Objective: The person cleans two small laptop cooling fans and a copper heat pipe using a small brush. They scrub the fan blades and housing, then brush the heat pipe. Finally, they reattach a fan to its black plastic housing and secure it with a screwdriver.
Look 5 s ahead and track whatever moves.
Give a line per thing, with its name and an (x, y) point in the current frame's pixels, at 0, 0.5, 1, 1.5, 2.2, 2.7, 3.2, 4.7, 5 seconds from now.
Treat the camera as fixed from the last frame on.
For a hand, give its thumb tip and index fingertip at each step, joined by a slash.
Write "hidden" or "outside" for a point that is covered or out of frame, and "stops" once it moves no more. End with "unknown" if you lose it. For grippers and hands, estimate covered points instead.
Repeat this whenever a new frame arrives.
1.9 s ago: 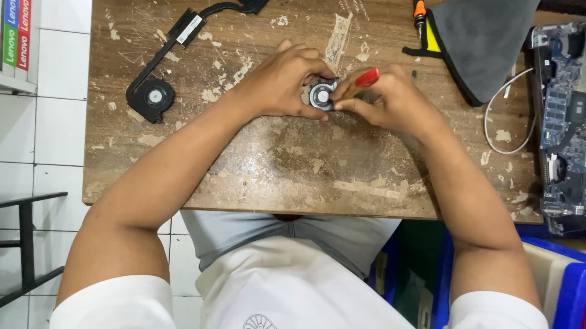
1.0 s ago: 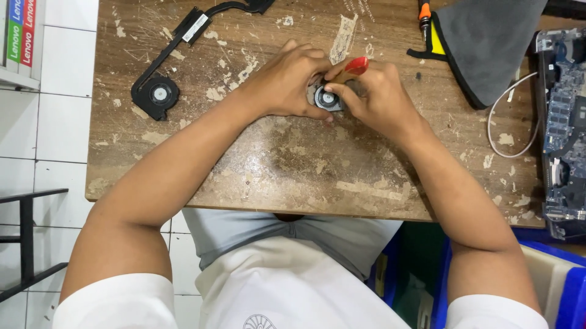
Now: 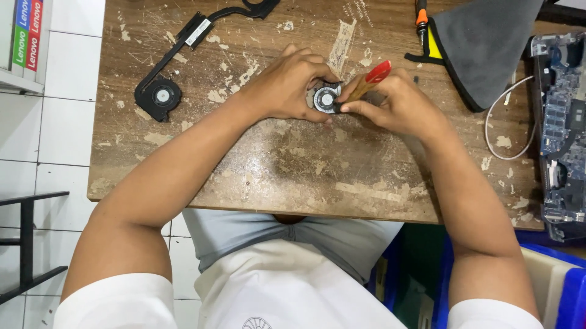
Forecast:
wooden brush with red tip: (363, 86) (381, 76) (373, 76) (351, 85) (346, 76) (354, 75) (358, 75) (353, 86) (351, 87)
right hand: (343, 112)/(340, 101) (353, 101)/(349, 94) (349, 88)/(349, 80) (328, 95)/(328, 88) (323, 92)/(323, 84) (331, 98)/(331, 85) (334, 98)/(335, 86) (335, 107)/(336, 94) (334, 109)/(335, 98)

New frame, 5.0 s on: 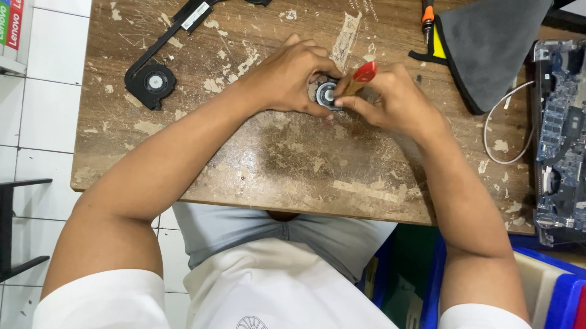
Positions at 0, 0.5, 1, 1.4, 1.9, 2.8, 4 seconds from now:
wooden brush with red tip: (354, 83) (348, 84) (342, 72) (346, 74) (358, 76) (357, 86) (360, 81)
left hand: (332, 125)/(340, 82) (329, 124)/(338, 85) (331, 124)/(325, 92) (331, 124)/(329, 87) (331, 124)/(332, 85) (331, 128)/(332, 84) (332, 126)/(338, 80)
right hand: (335, 105)/(337, 93) (329, 105)/(327, 97) (319, 86)/(319, 77) (320, 86)/(322, 78) (327, 96)/(327, 83) (324, 100)/(327, 88) (332, 92)/(334, 83)

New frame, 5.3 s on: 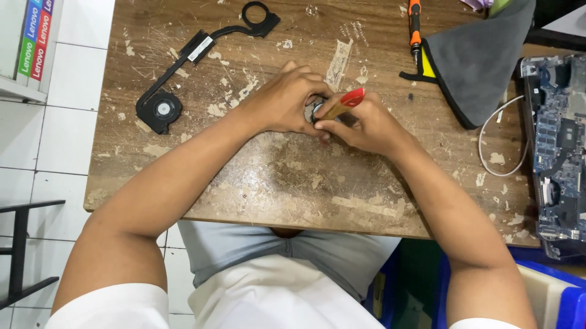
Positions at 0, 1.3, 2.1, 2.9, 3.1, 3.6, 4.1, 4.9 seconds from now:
small silver laptop cooling fan: (316, 111) (329, 110) (327, 104) (327, 104) stops
wooden brush with red tip: (339, 107) (389, 74) (364, 91) (361, 92) (366, 95) (365, 77) (357, 76) (359, 65)
left hand: (325, 143)/(330, 106) (323, 133)/(340, 91) (327, 130)/(339, 83) (327, 132)/(336, 84) (325, 133)/(334, 84) (328, 134)/(337, 90) (327, 137)/(335, 90) unknown
right hand: (317, 127)/(315, 118) (358, 93)/(361, 89) (355, 117)/(344, 96) (358, 118)/(345, 101) (367, 121)/(360, 124) (363, 97)/(367, 78) (359, 99)/(367, 80) (340, 132)/(338, 93)

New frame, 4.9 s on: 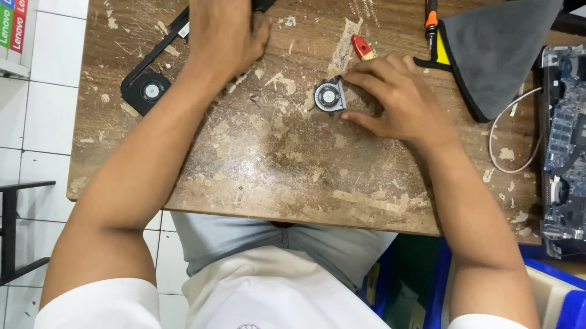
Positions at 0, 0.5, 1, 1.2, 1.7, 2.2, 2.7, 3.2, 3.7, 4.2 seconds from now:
small silver laptop cooling fan: (330, 96) (339, 89) (349, 78) (349, 77) (348, 78) (346, 69) stops
wooden brush with red tip: (366, 55) (366, 55) (366, 55) (366, 55) (366, 55) (366, 55) (383, 62) (389, 60) (309, 71) (305, 54)
heat pipe assembly with attached fan: (171, 37) (160, 50) (166, 64) (168, 55) (177, 68) (186, 83) (194, 84) (191, 84) (197, 86) (196, 87)
right hand: (344, 122)/(344, 79) (340, 112)/(341, 74) (348, 103)/(357, 61) (349, 103)/(358, 61) (348, 113)/(358, 65) (350, 91)/(362, 58) (400, 84)/(401, 78) (376, 78)/(381, 75) (310, 95)/(312, 88) (308, 93)/(309, 90)

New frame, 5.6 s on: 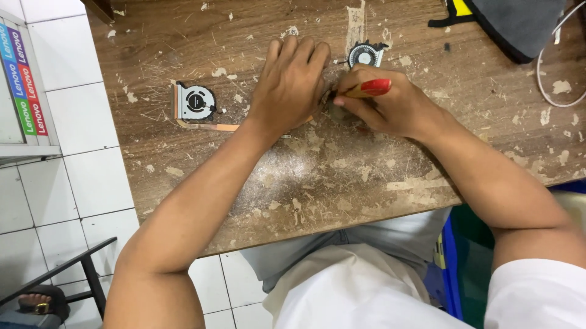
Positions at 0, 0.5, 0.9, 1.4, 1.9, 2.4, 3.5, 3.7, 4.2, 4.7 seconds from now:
wooden brush with red tip: (361, 90) (353, 97) (367, 97) (376, 86) (380, 84) (384, 87) (376, 95) (363, 100) (383, 78) (363, 94)
left hand: (313, 67)/(323, 56) (309, 71)/(322, 54) (316, 67)/(323, 65) (330, 88)/(330, 81) (332, 88)/(329, 82) (331, 88)/(326, 85) (332, 82)/(328, 83) (332, 78)/(326, 86) (321, 79)/(328, 87) (322, 81)/(328, 87)
right hand: (335, 107)/(342, 102) (337, 121)/(338, 115) (347, 122)/(347, 112) (355, 100)/(360, 95) (356, 104)/(361, 101) (359, 106)/(364, 102) (354, 101)/(365, 99) (343, 106)/(351, 103) (349, 94)/(351, 86) (341, 107)/(347, 100)

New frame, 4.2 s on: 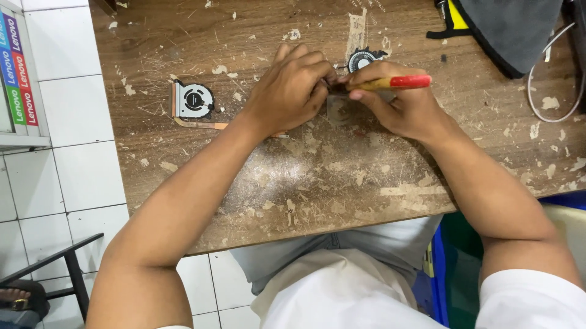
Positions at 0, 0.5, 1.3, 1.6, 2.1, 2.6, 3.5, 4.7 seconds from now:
wooden brush with red tip: (382, 84) (362, 98) (393, 82) (372, 100) (375, 99) (376, 93) (346, 128) (361, 121)
left hand: (321, 82)/(328, 91) (322, 84)/(327, 90) (328, 94)/(329, 91) (327, 98)/(331, 88) (329, 97)/(331, 88) (330, 96)/(328, 91) (330, 81)/(329, 82) (329, 83)/(329, 83)
right hand: (348, 98)/(350, 90) (340, 110)/(346, 104) (362, 93)/(367, 93) (352, 115)/(360, 109) (353, 113)/(361, 107) (355, 109)/(356, 108) (333, 125)/(332, 121) (353, 123)/(353, 119)

